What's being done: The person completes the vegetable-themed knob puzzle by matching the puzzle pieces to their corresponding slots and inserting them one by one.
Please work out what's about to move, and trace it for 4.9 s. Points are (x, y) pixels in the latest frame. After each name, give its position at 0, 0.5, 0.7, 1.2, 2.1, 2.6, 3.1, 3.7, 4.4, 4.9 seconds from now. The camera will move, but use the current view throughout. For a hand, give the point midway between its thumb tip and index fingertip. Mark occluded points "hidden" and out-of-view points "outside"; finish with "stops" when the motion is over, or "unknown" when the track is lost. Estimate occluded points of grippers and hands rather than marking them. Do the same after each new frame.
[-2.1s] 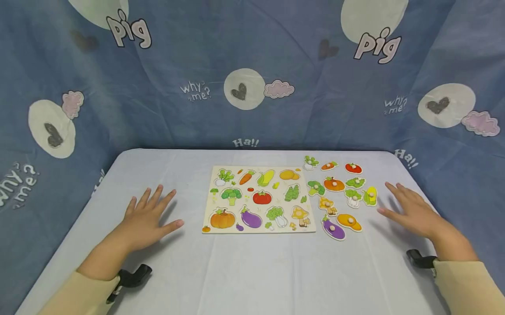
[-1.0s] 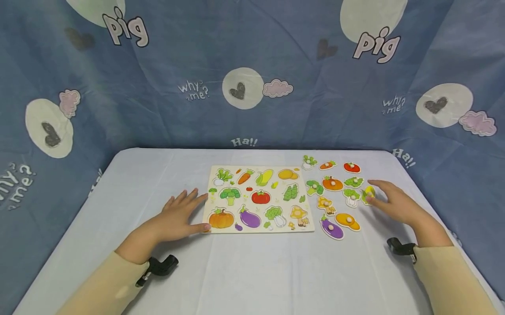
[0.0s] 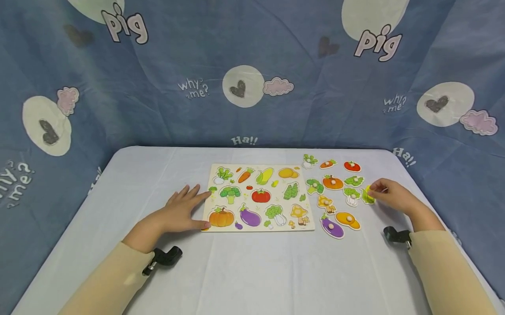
yellow-green corn puzzle piece: (368, 194) (368, 194) (368, 195) (368, 195) (371, 197) (358, 193) (334, 187) (305, 183) (277, 178) (267, 178)
right hand: (359, 192) (358, 194) (359, 194) (359, 194) (361, 197) (349, 194) (326, 188) (298, 184) (271, 177) (261, 174)

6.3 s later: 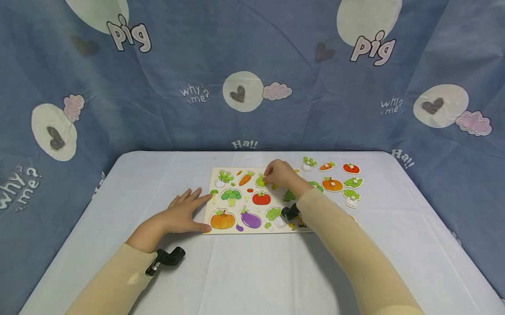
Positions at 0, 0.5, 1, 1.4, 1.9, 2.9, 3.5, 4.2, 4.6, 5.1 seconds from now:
right hand: (257, 180) (258, 180) (261, 178) (268, 177) (286, 182) (316, 200) (316, 205) stops

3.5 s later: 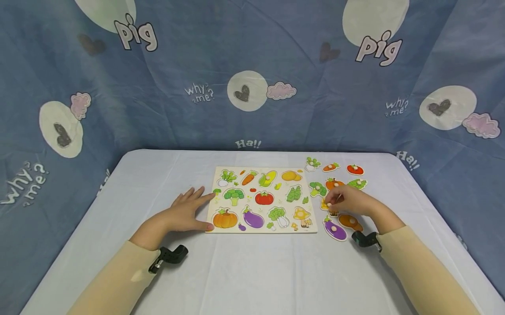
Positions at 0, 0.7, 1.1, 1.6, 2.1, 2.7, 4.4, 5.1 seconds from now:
orange mushroom puzzle piece: (329, 207) (329, 206) (328, 206) (323, 208) (310, 213) (302, 217) stops
right hand: (319, 206) (319, 206) (319, 206) (315, 207) (302, 212) (294, 216) (303, 218) (318, 221)

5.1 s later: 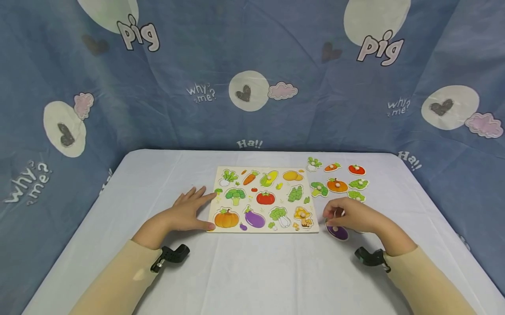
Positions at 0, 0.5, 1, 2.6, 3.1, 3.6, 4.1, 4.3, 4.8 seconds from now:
purple eggplant puzzle piece: (337, 230) (337, 230) (336, 229) (336, 229) (331, 223) (317, 216) (298, 210) (290, 210) (268, 213)
right hand: (319, 221) (324, 226) (325, 228) (324, 231) (320, 225) (307, 217) (288, 212) (280, 211) (258, 213)

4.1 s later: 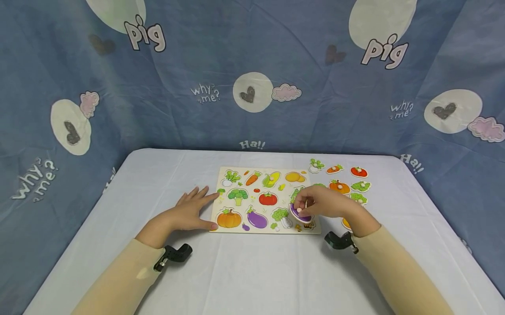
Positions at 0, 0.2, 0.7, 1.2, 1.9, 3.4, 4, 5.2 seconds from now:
purple eggplant puzzle piece: (301, 211) (293, 211) (271, 214) (258, 217) stops
right hand: (291, 213) (282, 211) (261, 214) (249, 216) (246, 219) (253, 211) (279, 204) (335, 215)

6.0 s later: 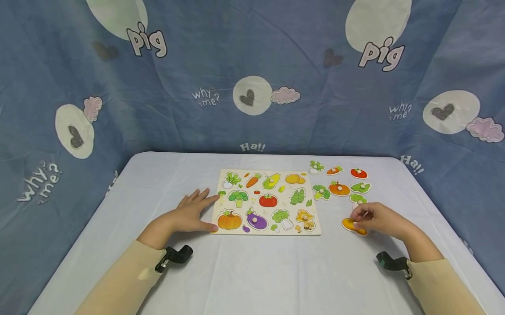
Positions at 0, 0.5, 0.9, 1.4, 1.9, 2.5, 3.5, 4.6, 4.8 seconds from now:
golden potato puzzle piece: (354, 226) (354, 226) (355, 226) (354, 226) (351, 218) (340, 201) (308, 180) (295, 180) (295, 180)
right hand: (343, 223) (343, 226) (343, 226) (343, 226) (341, 218) (331, 201) (299, 180) (286, 179) (286, 179)

